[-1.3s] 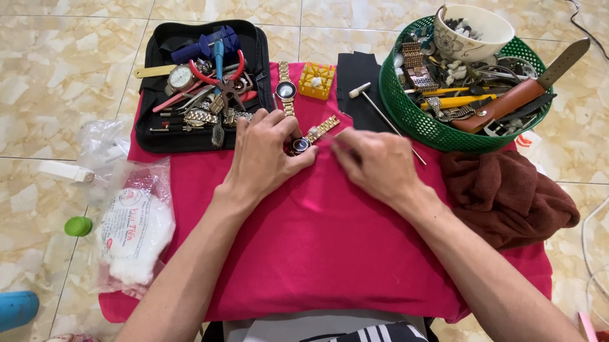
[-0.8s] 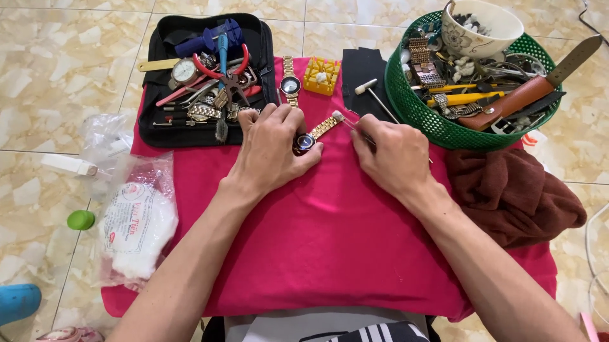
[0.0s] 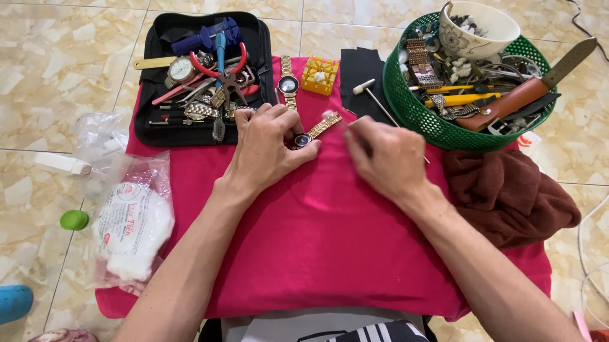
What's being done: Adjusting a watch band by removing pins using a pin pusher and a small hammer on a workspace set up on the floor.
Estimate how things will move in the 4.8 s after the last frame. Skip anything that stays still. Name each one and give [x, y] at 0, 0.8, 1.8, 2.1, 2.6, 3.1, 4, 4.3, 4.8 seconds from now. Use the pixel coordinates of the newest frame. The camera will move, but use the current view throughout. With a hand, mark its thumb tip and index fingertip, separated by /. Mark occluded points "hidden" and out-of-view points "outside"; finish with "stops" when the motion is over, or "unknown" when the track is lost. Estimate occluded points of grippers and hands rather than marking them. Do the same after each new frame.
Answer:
metal tweezers with cotton wad: [348, 126] [334, 141] [352, 125] [358, 124] [339, 140] [351, 130] [335, 137] [352, 125] [334, 142]
right hand: [349, 137]/[353, 137] [334, 146]/[337, 146] [348, 133]/[356, 133] [357, 131]/[363, 128] [338, 145]/[344, 147] [349, 138]/[355, 137] [338, 143]/[344, 146] [352, 132]/[359, 133] [337, 148]/[341, 147]

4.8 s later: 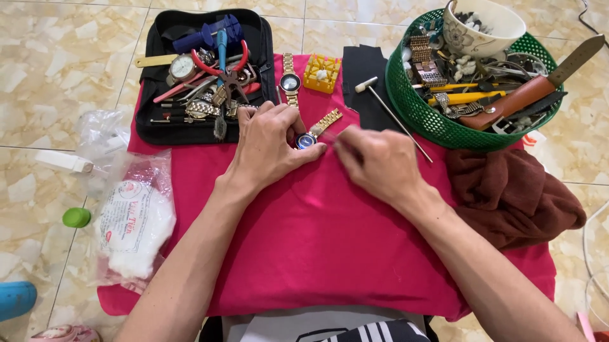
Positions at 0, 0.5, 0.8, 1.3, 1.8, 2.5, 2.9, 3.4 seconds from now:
gold watch with blue dial: [305, 142] [305, 142] [306, 142] [306, 139] [309, 138] [314, 133] stops
metal tweezers with cotton wad: [336, 141] [355, 125] [358, 121] [340, 134] [343, 135] [336, 138] [336, 148] [349, 134]
right hand: [339, 147]/[342, 146] [355, 132]/[360, 130] [358, 129]/[363, 127] [343, 140]/[348, 144] [342, 139]/[349, 140] [337, 143]/[336, 140] [336, 152]/[334, 149] [350, 135]/[351, 134]

